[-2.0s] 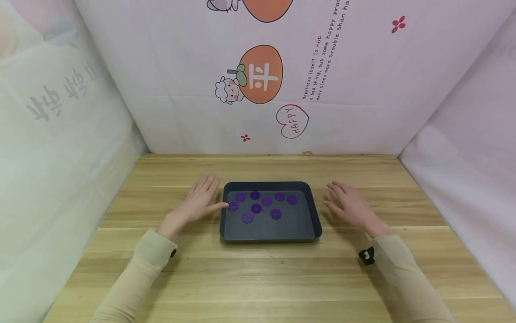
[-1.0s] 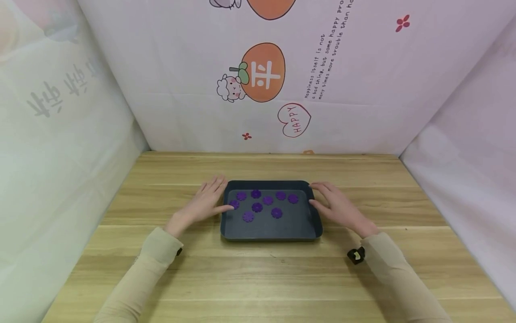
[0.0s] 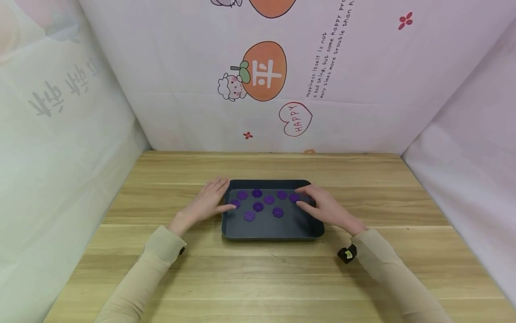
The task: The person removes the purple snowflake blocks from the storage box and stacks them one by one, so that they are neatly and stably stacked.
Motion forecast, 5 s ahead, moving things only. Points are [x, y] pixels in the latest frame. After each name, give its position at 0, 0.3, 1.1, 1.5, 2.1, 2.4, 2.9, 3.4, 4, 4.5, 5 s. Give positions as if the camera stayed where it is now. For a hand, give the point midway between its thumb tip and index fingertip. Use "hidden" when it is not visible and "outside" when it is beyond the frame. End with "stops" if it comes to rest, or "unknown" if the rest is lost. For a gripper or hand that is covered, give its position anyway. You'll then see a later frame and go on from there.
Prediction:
right hand: [301, 199] [298, 201] [289, 205] [288, 206] [286, 210] stops

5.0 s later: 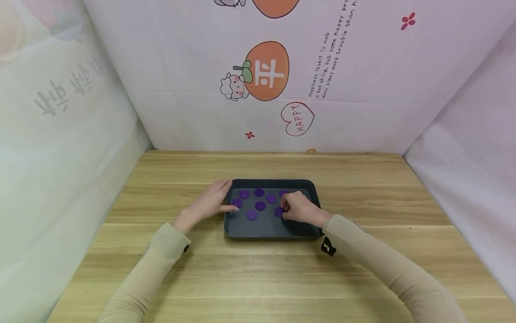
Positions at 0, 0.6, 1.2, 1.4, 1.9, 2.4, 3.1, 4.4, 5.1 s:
purple snowflake block: [280, 213] [281, 213] [287, 206] [291, 201] [302, 197] [314, 196] [329, 197] [343, 205] [344, 207]
right hand: [288, 213] [289, 213] [297, 205] [299, 203] [310, 199] [323, 198] [338, 199] [352, 208] [353, 210]

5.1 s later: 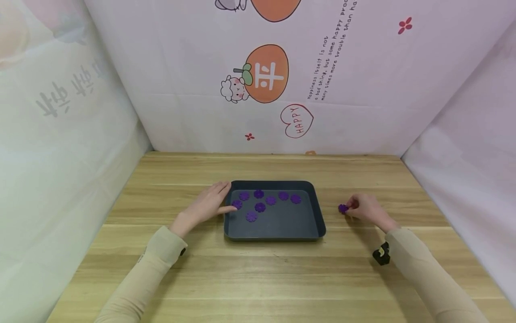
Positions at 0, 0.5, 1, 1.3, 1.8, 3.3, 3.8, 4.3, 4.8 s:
right hand: [352, 211] [351, 212] [352, 211] [353, 211] [352, 208] [328, 196] [319, 196] [312, 196] [306, 195]

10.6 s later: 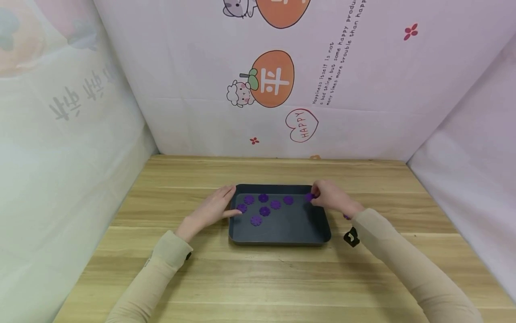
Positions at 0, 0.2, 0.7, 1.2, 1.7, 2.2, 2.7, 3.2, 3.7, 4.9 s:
purple snowflake block: [310, 197] [314, 196] [325, 198] [334, 203] [342, 208] [345, 211] [347, 213] stops
right hand: [317, 198] [320, 198] [332, 200] [341, 205] [349, 210] [354, 213] [355, 215] [355, 216] [354, 216] [334, 199]

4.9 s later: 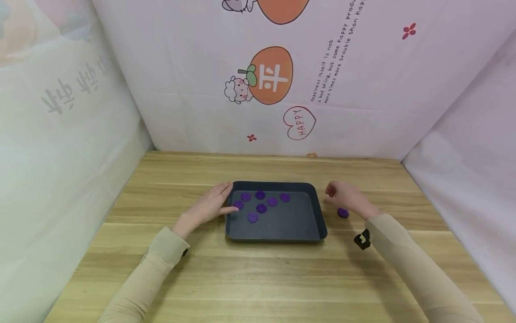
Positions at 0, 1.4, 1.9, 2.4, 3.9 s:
right hand: [331, 197] [299, 196] [294, 198] stops

